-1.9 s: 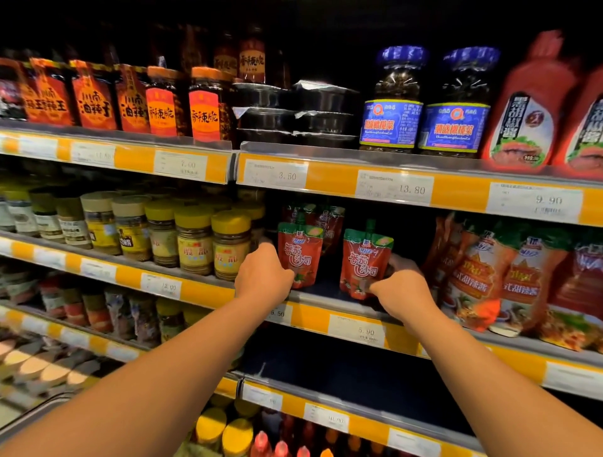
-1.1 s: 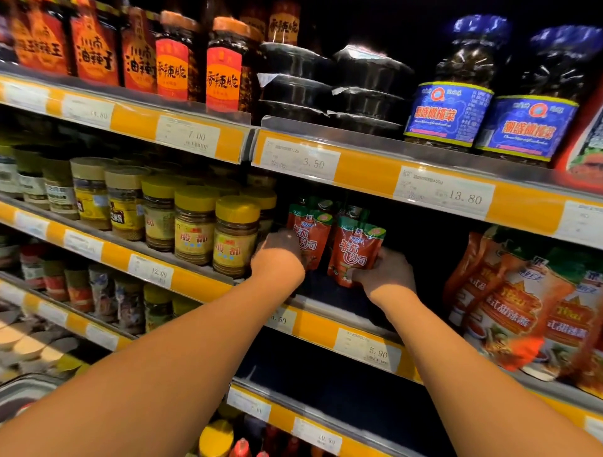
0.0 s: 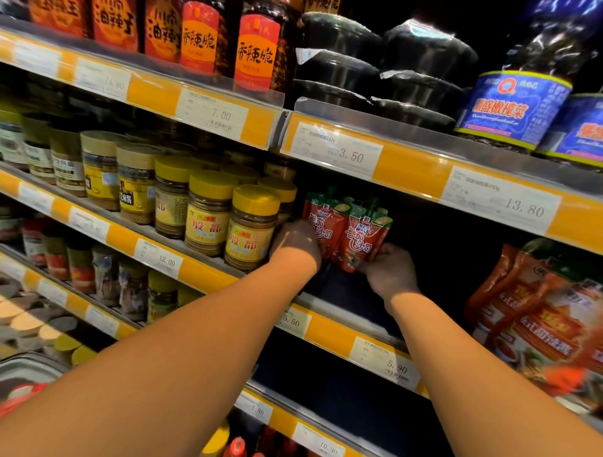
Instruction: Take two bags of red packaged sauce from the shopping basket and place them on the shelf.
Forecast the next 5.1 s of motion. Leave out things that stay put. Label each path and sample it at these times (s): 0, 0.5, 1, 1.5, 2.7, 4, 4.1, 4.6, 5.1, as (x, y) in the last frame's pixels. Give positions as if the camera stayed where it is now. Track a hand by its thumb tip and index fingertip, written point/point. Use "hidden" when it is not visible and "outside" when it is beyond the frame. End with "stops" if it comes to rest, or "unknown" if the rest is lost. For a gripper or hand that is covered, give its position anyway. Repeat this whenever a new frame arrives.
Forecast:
red sauce pouch with green cap: hidden hidden hidden hidden outside outside outside outside (197, 372)
left hand: (315, 251)/(307, 245) (327, 266)/(323, 250) (174, 356)/(191, 298) outside outside outside outside outside outside
right hand: (350, 263)/(363, 254) (366, 268)/(377, 250) (233, 334)/(250, 282) outside/(24, 384) outside outside outside (65, 437)/outside (244, 367)/(229, 375)

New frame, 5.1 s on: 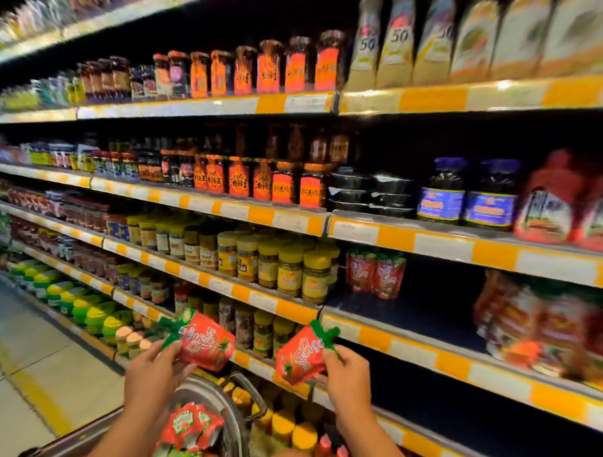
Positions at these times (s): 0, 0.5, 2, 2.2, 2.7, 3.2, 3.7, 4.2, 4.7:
red sauce pouch with green cap: (204, 340) (309, 295) (366, 285) (363, 282) (362, 277) stops
red sauce pouch with green cap: (303, 353) (404, 312) (418, 301) (410, 297) (395, 286) (389, 283) stops
left hand: (180, 344)/(170, 337) (293, 285)/(297, 283) (358, 303)/(349, 296) (350, 299)/(346, 292) (346, 298)/(343, 285) (345, 290)/(344, 284) (348, 298)/(345, 285) (358, 295)/(350, 294) (314, 308)/(314, 290)
right hand: (326, 350)/(320, 354) (424, 299)/(418, 307) (422, 322)/(429, 328) (404, 313)/(416, 306) (389, 304)/(398, 298) (384, 299)/(392, 295) (382, 300)/(391, 295) (389, 297)/(407, 289) (352, 304)/(360, 286)

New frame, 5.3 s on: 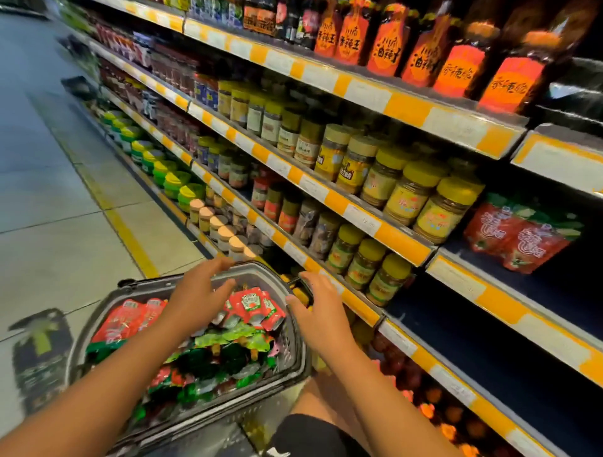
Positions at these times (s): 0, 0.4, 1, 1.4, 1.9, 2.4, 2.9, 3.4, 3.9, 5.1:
red sauce pouch with green cap: (117, 325) (117, 325) (117, 325) (129, 331) (164, 310) (204, 302) (232, 296) (279, 299) (372, 303) outside
red sauce pouch with green cap: (151, 316) (151, 316) (151, 316) (151, 316) (151, 316) (151, 316) (149, 317) (186, 276) (302, 255) (499, 241)
left hand: (234, 280)/(235, 264) (165, 323)/(159, 309) (135, 329)/(120, 315) (136, 356)/(124, 324) (160, 313)/(170, 298) (162, 360)/(149, 315) (139, 321)/(138, 310) (177, 267)/(173, 267) (293, 242)/(289, 236) (511, 222)/(482, 211)
right hand: (288, 291)/(301, 269) (234, 316)/(247, 296) (205, 318)/(211, 298) (153, 350)/(151, 314) (181, 327)/(182, 290) (196, 317)/(202, 311) (220, 318)/(226, 309) (275, 300)/(272, 302) (367, 311)/(357, 312) (587, 284)/(585, 291)

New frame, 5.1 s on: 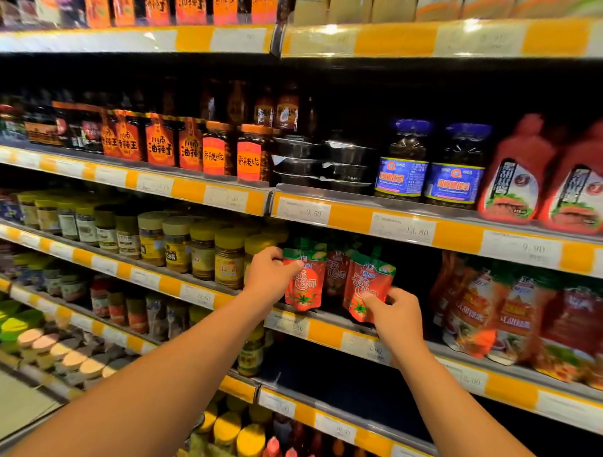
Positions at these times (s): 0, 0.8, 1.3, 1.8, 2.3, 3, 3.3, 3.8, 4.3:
red sauce pouch with green cap: (367, 287) (359, 288) (343, 281) (336, 279) stops
left hand: (301, 260)/(284, 257) (309, 294)/(296, 275) (302, 292)/(289, 279) (299, 290)/(289, 283) (296, 291)/(286, 285) (290, 293)/(278, 271) (242, 319)/(239, 301) (85, 439)/(90, 402) outside
right hand: (365, 292)/(365, 298) (359, 308)/(370, 313) (339, 300)/(351, 289) (329, 298)/(340, 288) (336, 302)/(342, 296) (336, 303)/(346, 295) (348, 305)/(353, 294) (149, 432)/(158, 391) outside

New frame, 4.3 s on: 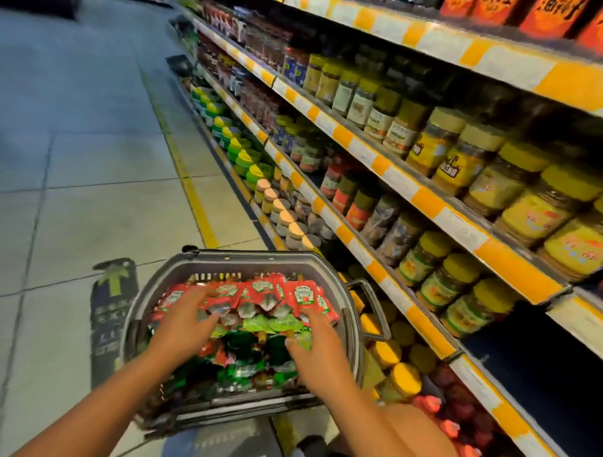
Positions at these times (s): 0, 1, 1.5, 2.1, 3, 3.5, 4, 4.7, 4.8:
red Heinz ketchup pouch: (224, 295) (225, 293) (223, 293) (229, 290) (401, 309) outside outside outside outside
red Heinz ketchup pouch: (264, 290) (262, 288) (265, 289) (283, 285) (487, 380) outside outside outside outside
left hand: (217, 318)/(220, 294) (235, 291)/(213, 282) (231, 305)/(220, 296) (231, 303)/(221, 288) (404, 331)/(403, 300) outside outside outside outside
right hand: (287, 333)/(303, 302) (268, 285)/(279, 296) (261, 299)/(277, 302) (280, 301)/(293, 290) (461, 383)/(467, 362) outside outside outside outside

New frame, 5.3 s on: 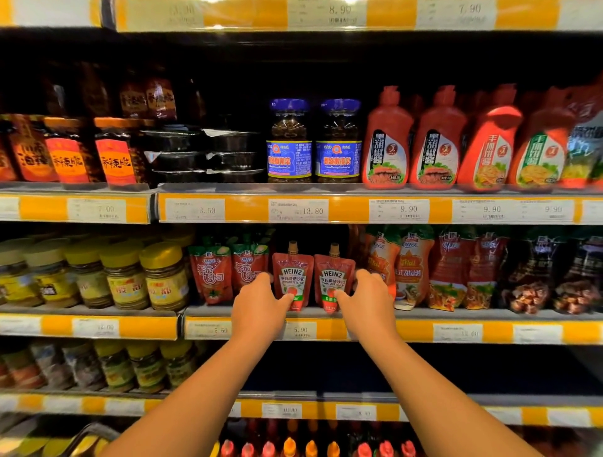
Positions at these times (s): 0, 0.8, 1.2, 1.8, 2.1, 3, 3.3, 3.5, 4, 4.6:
red Heinz ketchup pouch: (293, 279) (302, 257) (296, 246) (296, 245) (296, 245) (293, 254) (293, 254) (293, 254) hidden hidden
red Heinz ketchup pouch: (334, 281) (328, 256) (323, 246) (322, 245) (322, 244) (318, 252) (318, 252) (318, 252) hidden hidden
left hand: (291, 289)/(271, 287) (302, 275)/(290, 273) (296, 264)/(288, 263) (299, 263)/(296, 264) (303, 264)/(302, 266) (204, 356)/(207, 328) (59, 442)/(62, 406) outside outside outside
right hand: (336, 285)/(349, 287) (329, 269)/(329, 272) (326, 260)/(335, 254) (323, 257)/(329, 249) (321, 257)/(320, 251) (274, 318)/(271, 295) (172, 377)/(173, 344) (84, 443)/(89, 402) outside outside

